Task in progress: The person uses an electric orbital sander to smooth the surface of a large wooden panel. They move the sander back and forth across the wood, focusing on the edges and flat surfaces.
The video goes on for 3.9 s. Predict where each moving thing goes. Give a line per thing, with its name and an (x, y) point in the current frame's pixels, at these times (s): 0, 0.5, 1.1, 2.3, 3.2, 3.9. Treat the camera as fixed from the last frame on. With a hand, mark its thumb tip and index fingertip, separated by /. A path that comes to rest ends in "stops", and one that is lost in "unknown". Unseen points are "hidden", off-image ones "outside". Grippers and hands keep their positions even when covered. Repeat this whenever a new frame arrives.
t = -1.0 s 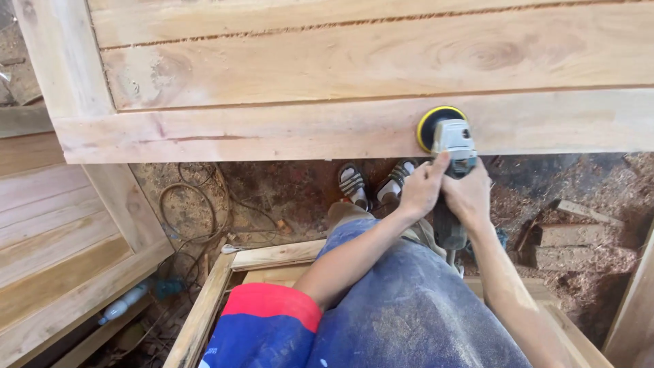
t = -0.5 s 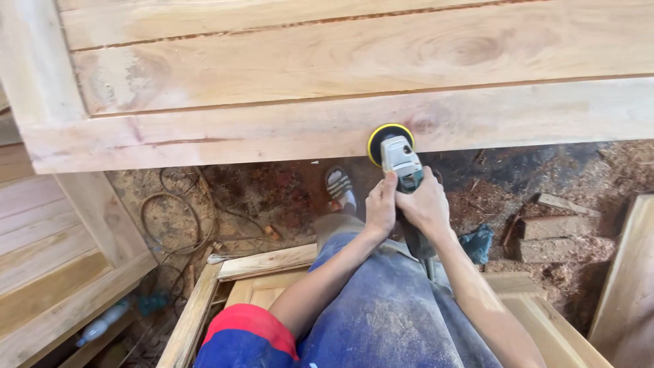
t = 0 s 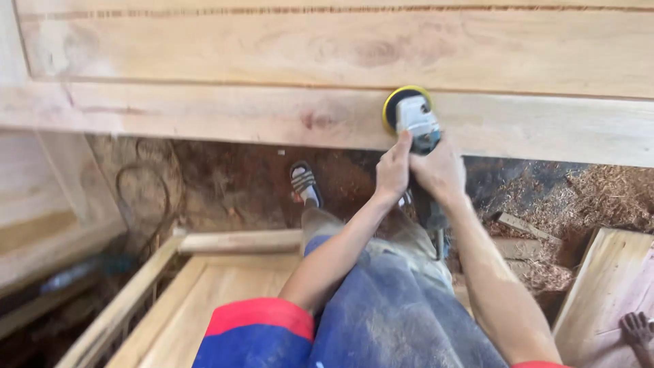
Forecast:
electric sander with yellow-rimmed disc: (420, 133) (545, 147) (538, 132) outside outside outside
left hand: (409, 131)/(412, 144) (556, 137)/(525, 158) (536, 119)/(519, 135) outside outside outside
right hand: (398, 153)/(424, 143) (517, 155)/(526, 160) (528, 137)/(542, 142) outside outside outside

